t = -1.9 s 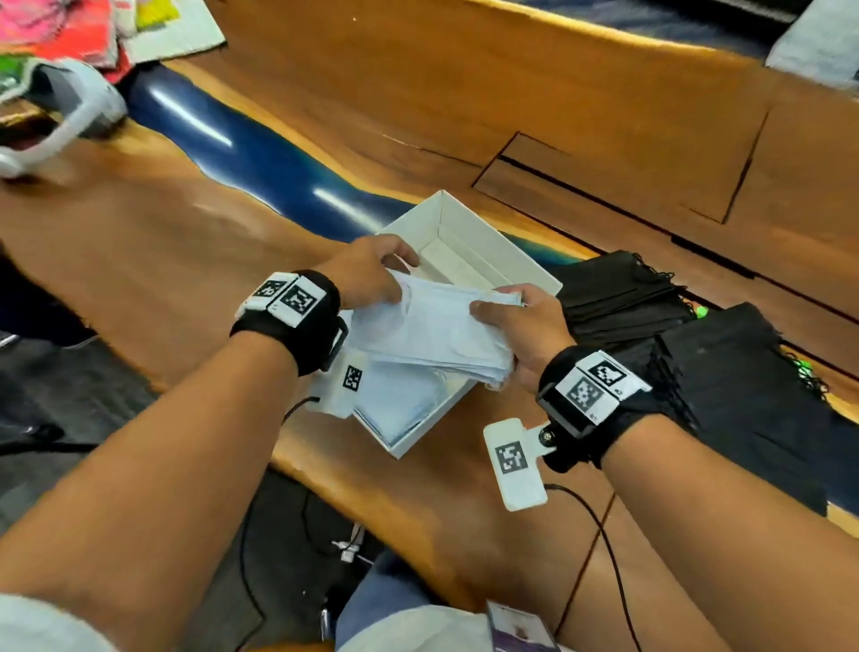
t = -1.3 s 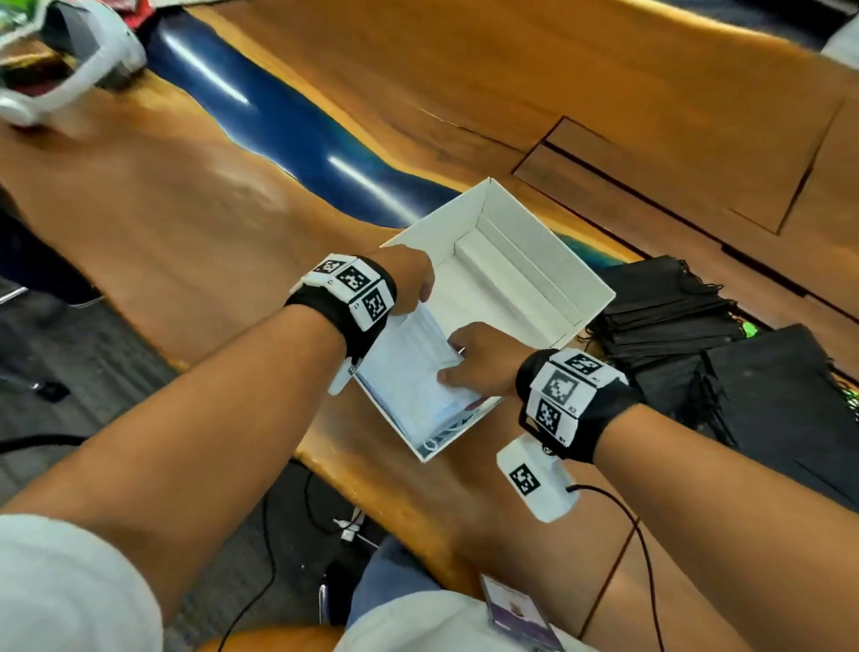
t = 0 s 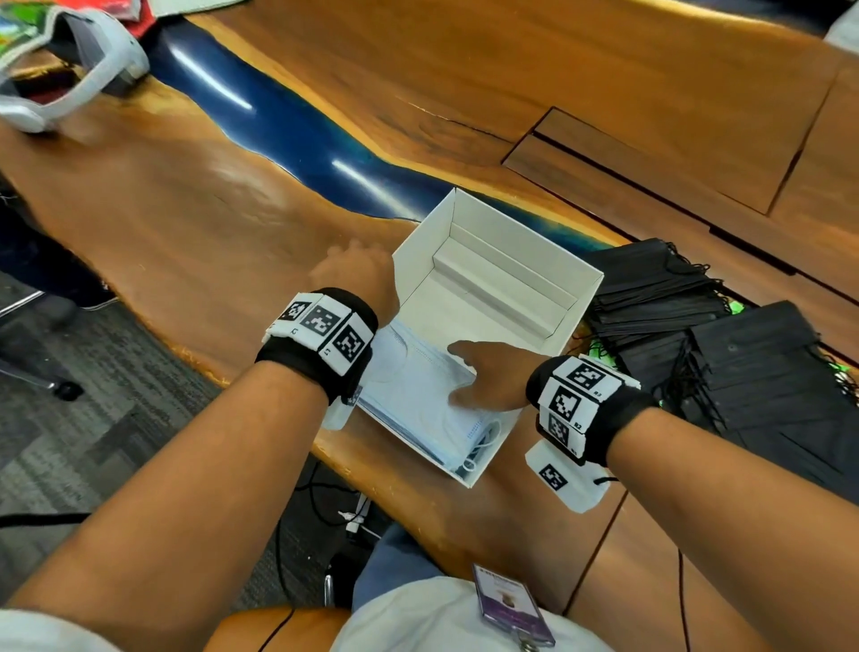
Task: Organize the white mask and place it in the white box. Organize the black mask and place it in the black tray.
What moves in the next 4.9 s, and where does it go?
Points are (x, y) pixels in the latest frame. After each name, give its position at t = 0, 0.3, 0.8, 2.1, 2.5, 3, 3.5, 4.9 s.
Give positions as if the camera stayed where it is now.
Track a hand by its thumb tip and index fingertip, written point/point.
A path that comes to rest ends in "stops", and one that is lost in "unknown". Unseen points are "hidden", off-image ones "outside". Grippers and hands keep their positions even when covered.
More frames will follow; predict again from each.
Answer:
stack of white masks: (419, 395) (440, 375) stops
stack of black masks: (765, 370) (765, 370) (765, 370) (795, 376) (799, 381) (845, 391) (841, 417) (795, 420)
left hand: (378, 287)/(374, 271) (546, 302)/(545, 297) (763, 417)/(757, 398) (770, 367)/(759, 350) (796, 389)/(777, 361) outside/(827, 359) (805, 374)/(815, 380) (797, 368)/(787, 376)
right hand: (449, 394)/(448, 354) (501, 352)/(495, 336) (753, 425)/(746, 431) (794, 387)/(798, 398) (801, 369)/(789, 386) (848, 368)/(821, 363) outside (798, 409)/(805, 406)

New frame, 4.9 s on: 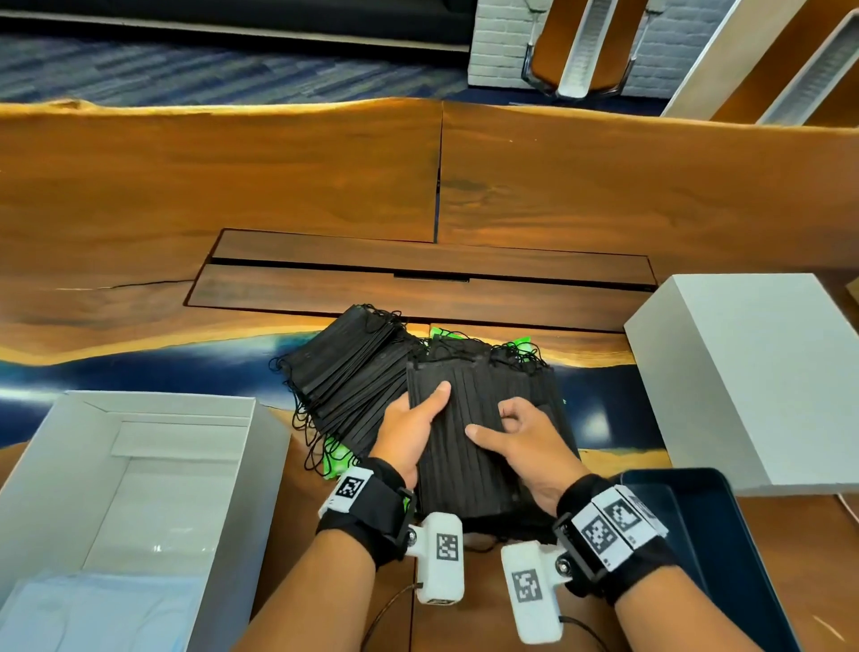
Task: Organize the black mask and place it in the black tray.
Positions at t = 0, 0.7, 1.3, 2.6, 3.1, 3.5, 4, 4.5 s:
stack of black masks: (463, 437) (468, 421) (476, 449) (542, 496) (666, 555) (704, 582) (660, 559) (673, 558)
left hand: (451, 387)/(458, 391) (431, 380)/(440, 379) (439, 419)/(439, 395) (507, 456)/(514, 462) (616, 522)/(608, 539) (659, 533)/(631, 521) (632, 512)/(628, 521) (629, 513)/(612, 500)
right hand: (463, 424)/(476, 413) (497, 425)/(497, 412) (493, 444)/(504, 417) (537, 462)/(532, 452) (651, 517)/(637, 508) (695, 565)/(671, 551) (654, 554)/(660, 537) (634, 581)/(637, 577)

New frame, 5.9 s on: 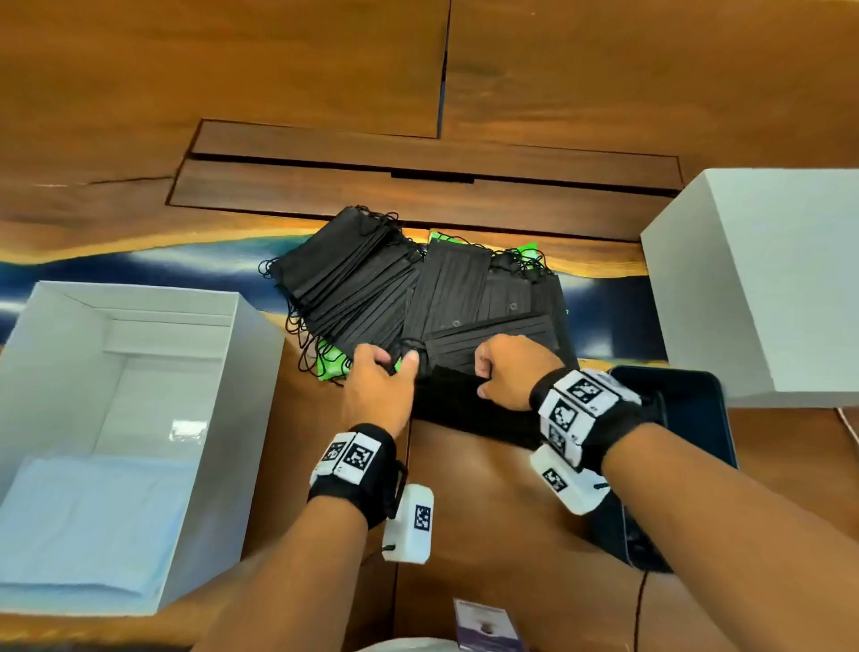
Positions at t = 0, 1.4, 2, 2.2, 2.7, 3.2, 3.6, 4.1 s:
stack of black masks: (483, 352) (476, 383) (471, 383) (464, 372) (449, 297) (451, 303) (462, 308) (472, 369)
left hand: (412, 352)/(391, 355) (450, 356)/(458, 347) (400, 297)/(443, 328) (421, 322)/(440, 332) (428, 269)/(429, 267) (427, 283)/(417, 268) (438, 244)/(450, 276) (466, 329)/(455, 338)
right hand: (483, 392)/(486, 383) (470, 383)/(484, 380) (474, 341)/(480, 330) (476, 334)/(478, 336) (465, 282)/(477, 296) (461, 283)/(478, 285) (473, 277)/(456, 270) (477, 350)/(481, 346)

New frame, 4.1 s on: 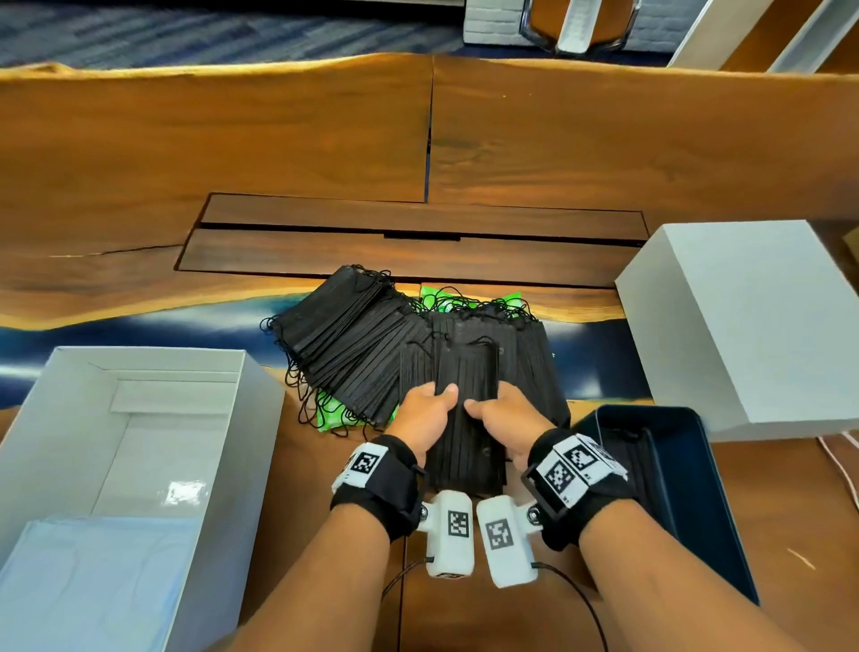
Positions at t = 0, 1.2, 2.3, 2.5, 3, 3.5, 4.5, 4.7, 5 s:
stack of black masks: (466, 414) (469, 382) (481, 387) (489, 401) (485, 409) (490, 389) (476, 410) stops
left hand: (458, 375)/(449, 385) (459, 364)/(434, 355) (469, 365)/(477, 356) (480, 368)/(485, 363) (439, 355)/(463, 363) (460, 405)/(459, 377) (448, 376)/(464, 374) (427, 341)/(462, 360) (471, 354)/(449, 360)
right hand: (470, 396)/(473, 392) (485, 363)/(497, 365) (491, 358)/(501, 347) (491, 361)/(491, 359) (514, 378)/(505, 369) (523, 354)/(511, 341) (487, 379)/(478, 372) (490, 377)/(488, 364) (478, 381)/(477, 370)

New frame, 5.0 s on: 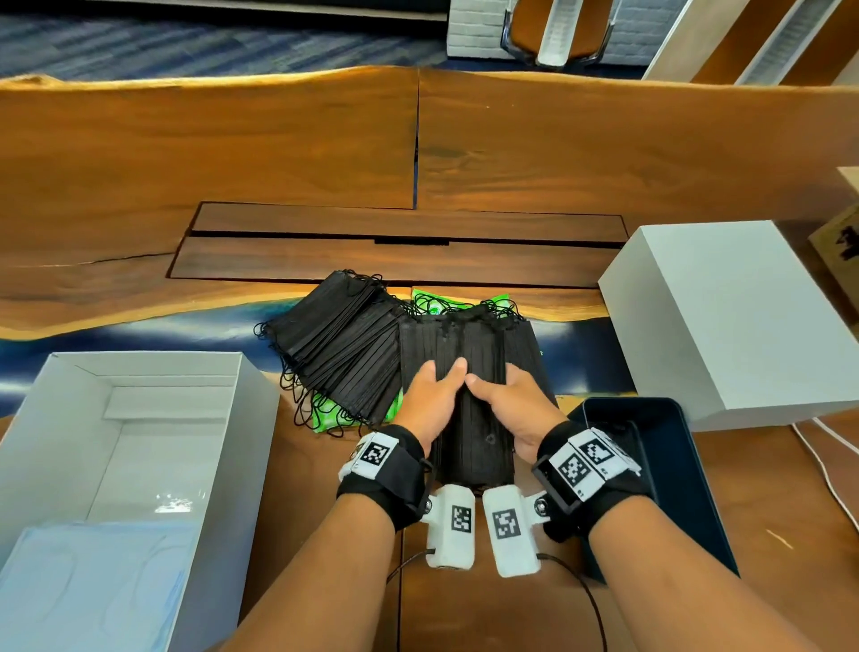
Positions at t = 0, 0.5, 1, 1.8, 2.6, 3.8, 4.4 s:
stack of black masks: (472, 406) (476, 373) (507, 391) (569, 411) (644, 490) (624, 491) (624, 491)
left hand: (462, 351)/(441, 359) (449, 358)/(448, 345) (434, 354)/(445, 353) (537, 394)/(525, 378) (613, 436)/(611, 419) (536, 406)/(535, 397) (429, 381)/(409, 351)
right hand: (470, 377)/(469, 367) (503, 393)/(506, 378) (538, 393)/(537, 373) (589, 425)/(590, 408) (668, 495)/(683, 462) (589, 443)/(586, 452) (463, 374)/(472, 369)

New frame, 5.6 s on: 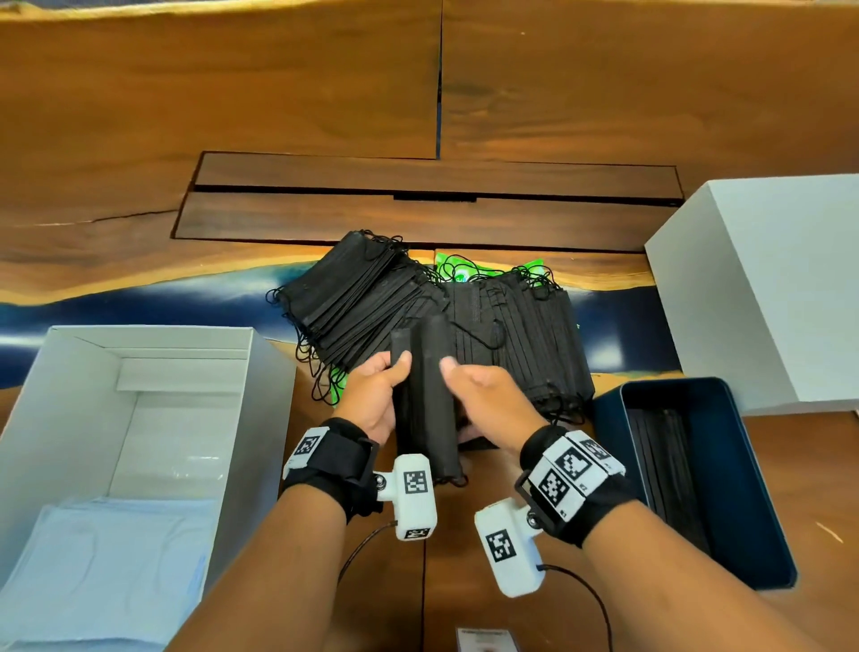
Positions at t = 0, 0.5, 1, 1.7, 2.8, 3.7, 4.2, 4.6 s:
stack of black masks: (429, 397) (447, 389) (463, 382) (463, 367) (485, 353) (499, 383) (500, 395) (506, 395)
left hand: (409, 357)/(418, 359) (429, 363)/(440, 354) (451, 342)/(450, 356) (442, 364)/(453, 346) (459, 346)/(474, 317) (478, 364)/(482, 355) (495, 370)/(485, 339) (486, 361)/(493, 351)
right hand: (447, 365)/(448, 394) (490, 380)/(501, 384) (479, 350)/(459, 367) (524, 334)/(541, 335) (512, 365)/(511, 340) (499, 380)/(495, 358) (494, 375)/(490, 355) (508, 376)/(504, 358)

